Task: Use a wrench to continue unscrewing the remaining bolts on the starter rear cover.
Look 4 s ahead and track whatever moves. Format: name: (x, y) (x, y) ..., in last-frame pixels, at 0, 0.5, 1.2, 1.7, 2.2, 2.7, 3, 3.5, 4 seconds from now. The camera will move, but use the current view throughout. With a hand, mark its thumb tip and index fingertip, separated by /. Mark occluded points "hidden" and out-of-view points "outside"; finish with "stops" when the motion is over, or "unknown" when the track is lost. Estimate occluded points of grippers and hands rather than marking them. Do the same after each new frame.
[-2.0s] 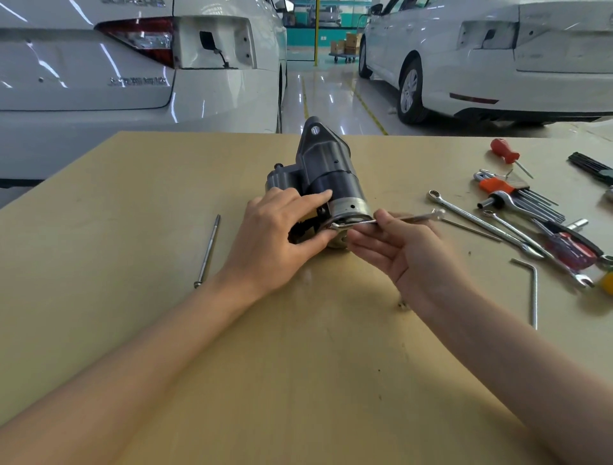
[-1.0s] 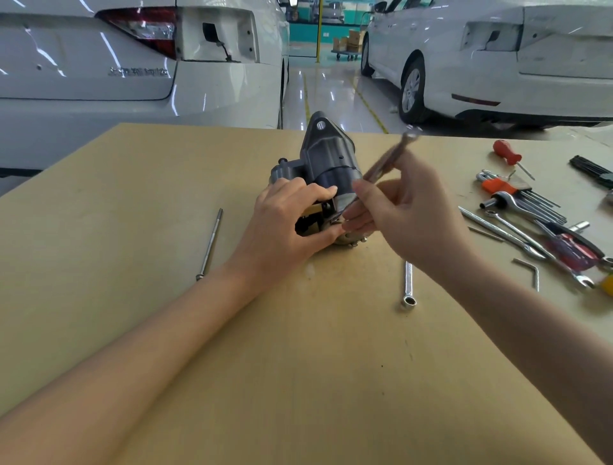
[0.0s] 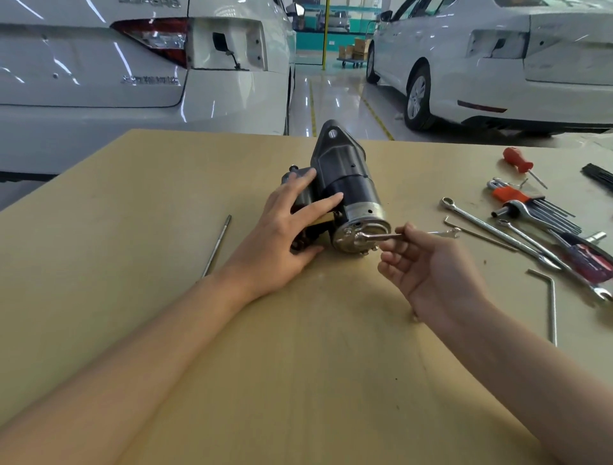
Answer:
double open-end wrench: (405, 236) (396, 237) (403, 229) (293, 250) (405, 234) (401, 235) (407, 220) (289, 234) (408, 222)
long through bolt: (216, 248) (216, 248) (216, 248) (216, 248) (216, 248) (216, 248) (216, 248) (208, 249) (200, 249)
left hand: (320, 246)/(336, 190) (321, 240)/(333, 188) (315, 240)/(331, 189) (315, 236)/(331, 189) (319, 241)/(331, 187) (318, 241)/(331, 187) (318, 242)/(331, 186) (265, 184)/(287, 172) (293, 205)/(280, 183)
right hand: (397, 227)/(393, 231) (385, 233)/(383, 233) (390, 221)/(383, 226) (311, 240)/(300, 243) (396, 225)/(386, 233) (389, 226)/(378, 228) (391, 214)/(382, 220) (292, 228)/(299, 236) (384, 224)/(379, 231)

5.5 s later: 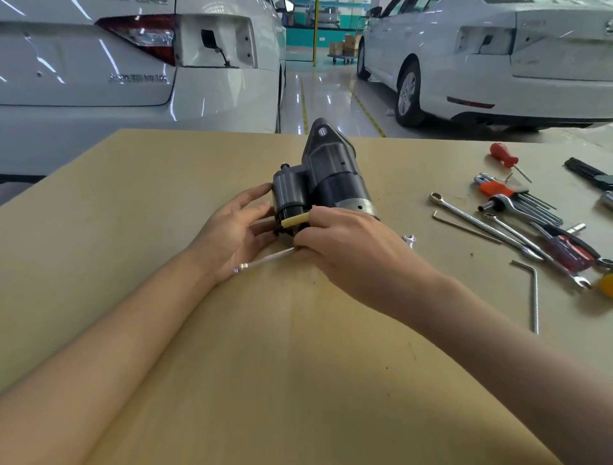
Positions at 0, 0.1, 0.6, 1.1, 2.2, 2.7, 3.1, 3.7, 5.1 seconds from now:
double open-end wrench: (286, 252) (315, 219) (393, 229) (395, 228) (397, 216) (395, 224) (394, 221) (294, 265) (314, 205)
left hand: (268, 202)/(278, 184) (270, 202)/(279, 184) (287, 205)/(279, 184) (289, 208)/(280, 184) stops
right hand: (300, 242)/(293, 246) (319, 239)/(314, 242) (374, 226)/(365, 223) (373, 226)/(363, 222) (375, 220)/(366, 231) (382, 217)/(370, 224) (380, 218)/(368, 223) (312, 264)/(310, 266) (313, 213)/(317, 217)

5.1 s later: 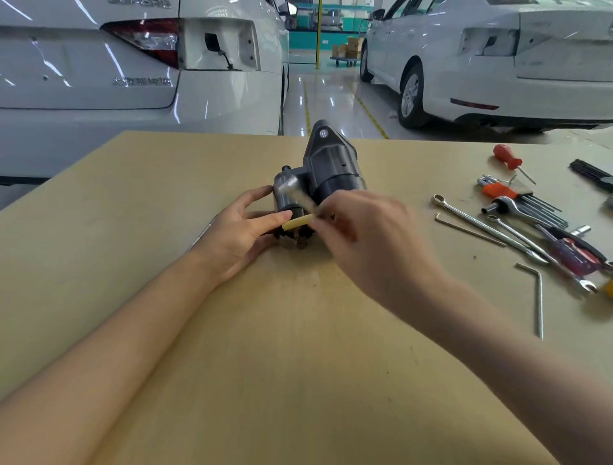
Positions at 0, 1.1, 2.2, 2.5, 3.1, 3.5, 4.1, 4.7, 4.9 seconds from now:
double open-end wrench: (314, 207) (396, 226) (371, 218) (389, 228) (399, 226) (328, 206) (386, 208) (394, 228) (396, 228)
right hand: (313, 215)/(317, 219) (380, 225)/(370, 224) (351, 235)/(348, 240) (382, 220)/(366, 236) (388, 214)/(371, 224) (321, 216)/(327, 222) (366, 212)/(360, 226) (376, 224)/(367, 226) (380, 223)/(371, 224)

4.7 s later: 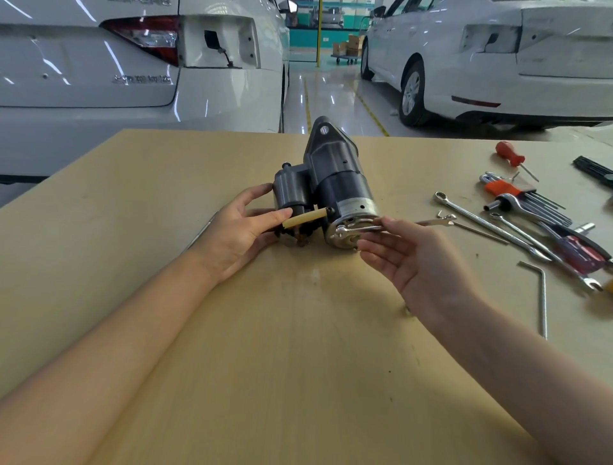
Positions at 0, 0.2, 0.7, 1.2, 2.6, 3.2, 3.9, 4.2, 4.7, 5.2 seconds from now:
double open-end wrench: (396, 225) (398, 225) (352, 200) (331, 266) (403, 213) (301, 213) (393, 220) (401, 217) (393, 194) (297, 264)
left hand: (288, 212)/(278, 183) (287, 212)/(278, 183) (282, 221)/(277, 183) (284, 244)/(282, 222) (269, 215)/(272, 188) (269, 195)/(286, 177) (271, 198)/(287, 176) (272, 200)/(288, 177) (273, 204)/(288, 178) (274, 199)/(288, 176)
right hand: (377, 221)/(368, 223) (382, 220)/(372, 221) (340, 210)/(343, 216) (326, 271)/(324, 267) (384, 208)/(381, 214) (309, 221)/(315, 224) (376, 215)/(370, 220) (385, 209)/(379, 215) (366, 199)/(364, 205) (313, 259)/(313, 264)

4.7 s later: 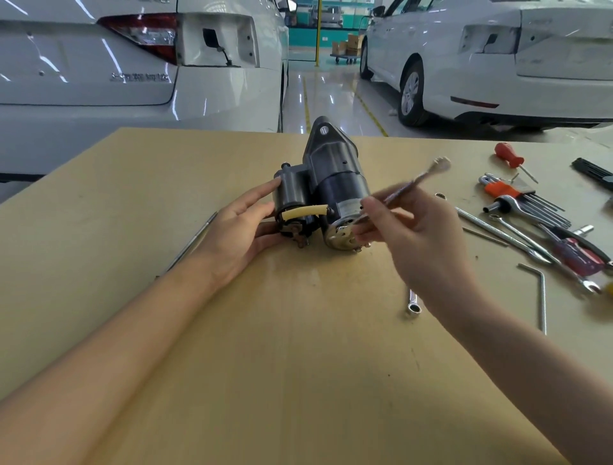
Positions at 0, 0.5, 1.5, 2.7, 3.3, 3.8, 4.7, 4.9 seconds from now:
double open-end wrench: (394, 196) (296, 266) (400, 221) (412, 216) (428, 208) (427, 209) stops
small screw: (341, 229) (341, 230) (342, 231) (340, 258) (320, 248) (302, 239) (204, 245) (204, 245)
left hand: (271, 205)/(287, 178) (272, 199)/(287, 176) (270, 200)/(286, 177) (274, 203)/(287, 178) (347, 243)/(369, 236) (298, 245)/(293, 246) (204, 251)/(215, 239) (211, 240)/(225, 221)
right hand: (366, 200)/(364, 206) (312, 261)/(312, 266) (378, 213)/(380, 219) (390, 212)/(386, 215) (410, 199)/(402, 203) (408, 201)/(400, 204) (404, 204)/(393, 207) (409, 200)/(397, 205)

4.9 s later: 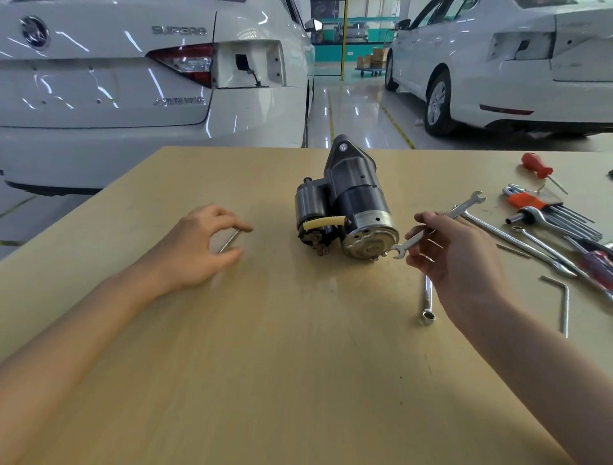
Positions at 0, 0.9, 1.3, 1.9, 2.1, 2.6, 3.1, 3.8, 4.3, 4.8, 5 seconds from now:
starter motor: (349, 199) (347, 201) (372, 193) (323, 206) (333, 212) (341, 212) (346, 204) stops
double open-end wrench: (439, 224) (388, 188) (377, 183) (361, 177) (387, 185) (459, 208) (484, 281) hidden hidden hidden hidden
combination wrench: (428, 287) (428, 287) (428, 287) (428, 287) (428, 287) (428, 287) (428, 287) (402, 302) (427, 210) (412, 220) (415, 219)
left hand: (240, 248)/(252, 231) (315, 189)/(311, 226) (305, 184)/(334, 210) (277, 173)/(303, 189) (276, 162)/(314, 178) (357, 189)/(341, 158) (351, 180)/(339, 158) (362, 233)/(355, 182) (348, 226)/(358, 190) (358, 231)/(356, 193) (360, 227)/(356, 192)
right hand: (424, 212)/(411, 217) (332, 191)/(346, 208) (343, 173)/(382, 169) (312, 200)/(320, 190) (295, 209)/(325, 186) (437, 187)/(420, 210) (473, 253)/(480, 260) (419, 293)/(407, 295) (420, 212)/(425, 203) (409, 222)/(413, 213) (411, 221)/(415, 210)

